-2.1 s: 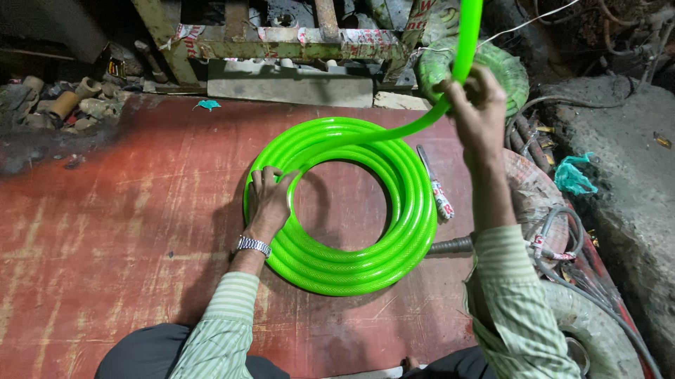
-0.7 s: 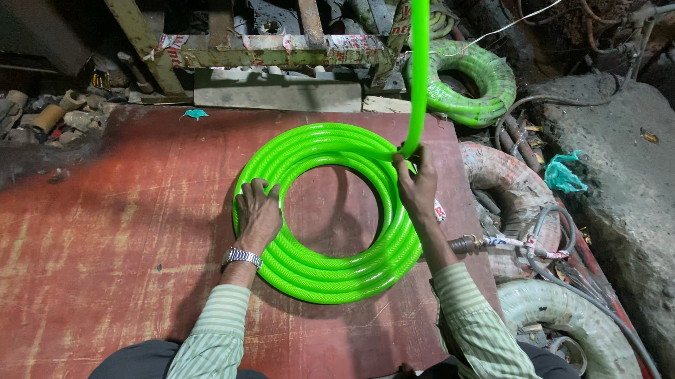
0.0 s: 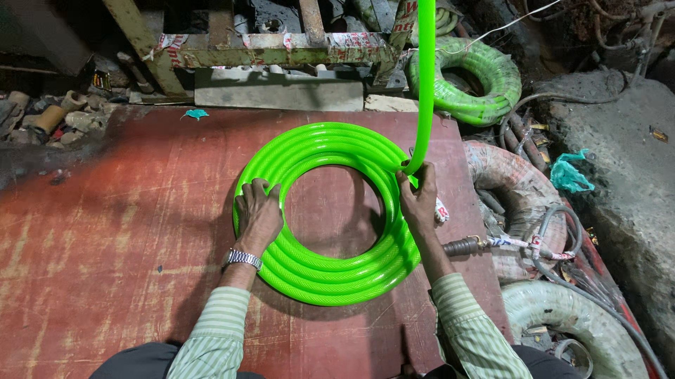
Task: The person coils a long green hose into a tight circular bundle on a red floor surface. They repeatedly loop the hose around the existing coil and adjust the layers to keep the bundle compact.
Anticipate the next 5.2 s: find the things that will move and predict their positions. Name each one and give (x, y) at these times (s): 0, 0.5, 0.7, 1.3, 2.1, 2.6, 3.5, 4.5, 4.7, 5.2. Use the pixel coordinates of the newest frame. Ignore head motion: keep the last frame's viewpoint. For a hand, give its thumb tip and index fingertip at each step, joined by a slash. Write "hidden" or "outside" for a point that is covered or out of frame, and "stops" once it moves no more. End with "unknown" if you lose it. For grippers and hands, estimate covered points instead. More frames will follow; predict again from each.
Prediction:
left hand: (275, 210)/(278, 188) (274, 209)/(279, 189) (275, 209)/(279, 189) (263, 197)/(272, 179) (305, 193)/(310, 176) (340, 195)/(322, 152) (292, 181)/(283, 161) (291, 192)/(271, 176) (297, 199)/(272, 180) (278, 186)/(261, 176)
right hand: (399, 171)/(412, 164) (394, 180)/(407, 177) (393, 183)/(406, 178) (395, 196)/(403, 181) (392, 226)/(395, 203) (368, 234)/(358, 210) (361, 236)/(355, 221) (374, 245)/(370, 232) (356, 254)/(352, 238) (352, 258)/(348, 248)

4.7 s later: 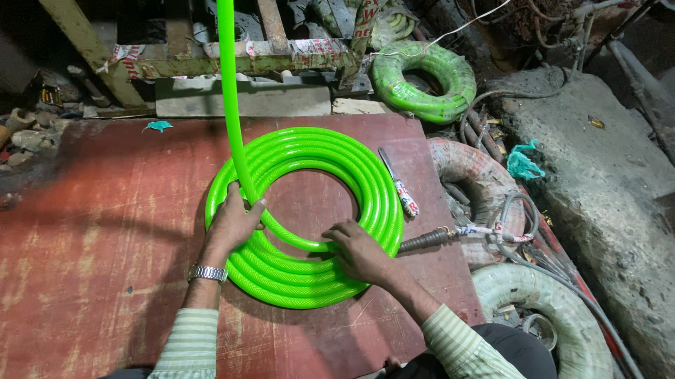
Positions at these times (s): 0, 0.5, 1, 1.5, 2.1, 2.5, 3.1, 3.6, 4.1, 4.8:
bright green hose: (306, 149) (307, 150) (302, 151) (301, 152) (296, 152) (293, 154) (289, 155) (292, 154) stops
left hand: (267, 204)/(241, 187) (247, 193)/(228, 184) (253, 200)/(233, 176) (258, 212)/(243, 179) (262, 214)/(261, 179) (272, 214)/(283, 185) (265, 217)/(270, 182) (257, 216)/(260, 181) (257, 212)/(259, 200) (256, 215)/(258, 199)
right hand: (330, 253)/(325, 239) (327, 258)/(322, 248) (328, 260)/(323, 252) (326, 262)/(319, 256) (323, 273)/(322, 251) (314, 242)/(310, 218) (413, 49)/(410, 41) (390, 91)/(391, 76) (372, 122)/(379, 106) (364, 155)/(371, 144)

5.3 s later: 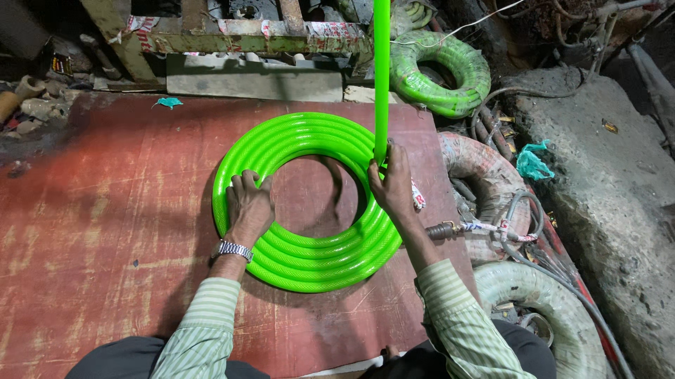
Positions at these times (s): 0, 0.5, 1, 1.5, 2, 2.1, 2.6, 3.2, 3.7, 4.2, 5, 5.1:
left hand: (267, 198)/(270, 181) (267, 197)/(270, 180) (268, 198)/(269, 177) (241, 185)/(247, 161) (245, 178)/(254, 159) (246, 177)/(255, 160) (339, 193)/(321, 146) (305, 165)/(291, 142) (286, 171)/(281, 153) (267, 154)/(253, 132) (247, 158)/(236, 140) (254, 162)/(234, 142)
right hand: (374, 162)/(383, 149) (374, 181)/(378, 170) (372, 188)/(379, 177) (373, 195)/(382, 183) (381, 221)/(396, 182) (386, 222)/(398, 181) (361, 225)/(358, 207) (354, 228)/(354, 209) (360, 227)/(374, 197) (375, 207)/(382, 195) stops

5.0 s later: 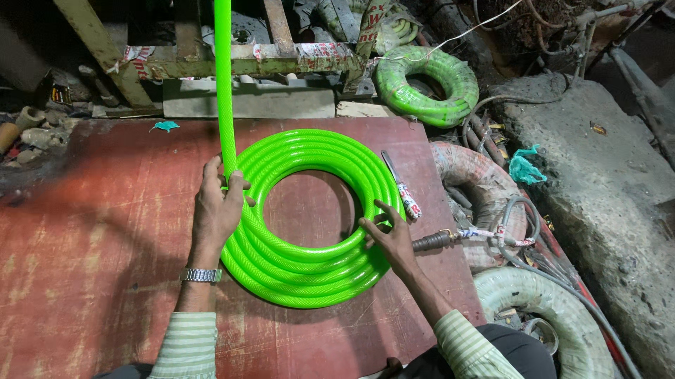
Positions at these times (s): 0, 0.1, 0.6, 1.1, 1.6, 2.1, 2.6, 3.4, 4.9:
bright green hose: (308, 151) (308, 150) (312, 151) (311, 152) (310, 151) (303, 152) (294, 150) (295, 150) (302, 149)
left hand: (238, 175)/(226, 159) (244, 179)/(225, 161) (256, 187)/(225, 152) (256, 196)/(223, 161) (259, 204)/(245, 164) (270, 210)/(291, 175) (259, 207)/(265, 166) (260, 206)/(244, 177) (257, 201)/(259, 187)
right hand: (360, 219)/(377, 202) (361, 220)/(376, 204) (365, 218)/(378, 206) (363, 220)/(379, 205) (364, 219)/(376, 204) (359, 199)/(368, 186) (403, 53)/(388, 58) (390, 67)/(399, 67) (369, 153)/(381, 136)

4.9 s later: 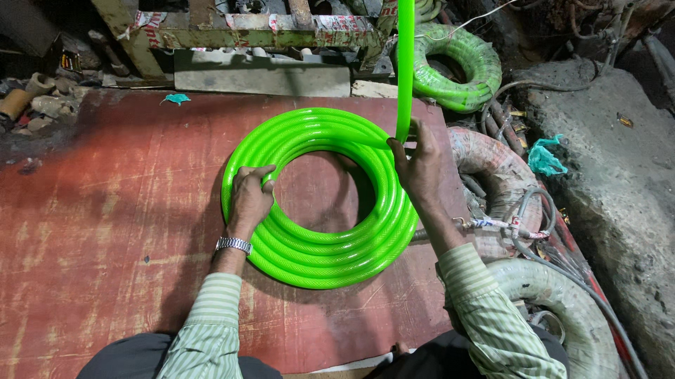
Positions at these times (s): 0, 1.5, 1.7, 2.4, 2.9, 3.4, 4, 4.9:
left hand: (272, 182)/(273, 168) (275, 183)/(276, 168) (275, 184)/(275, 168) (363, 200)/(339, 142) (336, 173)/(329, 156) (345, 197)/(345, 187) (305, 151)/(303, 148) (322, 175)/(316, 160)
right hand: (391, 137)/(406, 119) (387, 211)/(402, 177) (382, 212)/(394, 180) (376, 222)/(380, 192) (389, 205)/(385, 184) (389, 191)/(407, 180) (394, 197)/(406, 176) (387, 212)/(398, 186)

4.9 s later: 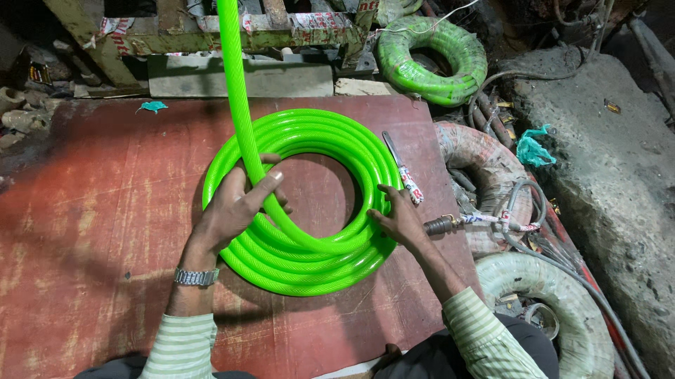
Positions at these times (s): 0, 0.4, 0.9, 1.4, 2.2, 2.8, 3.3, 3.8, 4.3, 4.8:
bright green hose: (304, 132) (301, 132) (299, 132) (297, 134) (294, 134) (289, 136) (277, 134) (277, 134) (281, 133) (287, 131)
left hand: (291, 181)/(287, 165) (275, 186)/(265, 210) (255, 205)/(236, 197) (229, 181)/(210, 164) (231, 189)/(206, 154) (250, 187)/(265, 156) (242, 191)/(237, 150) (240, 190)/(224, 161) (237, 189)/(232, 168) (234, 187)/(237, 168)
right hand: (370, 212)/(381, 185) (363, 218)/(379, 189) (360, 228)/(364, 209) (327, 259)/(322, 252) (325, 261)/(309, 259) (300, 188)/(304, 168) outside outside (344, 33)/(358, 6) (348, 73)/(354, 51)

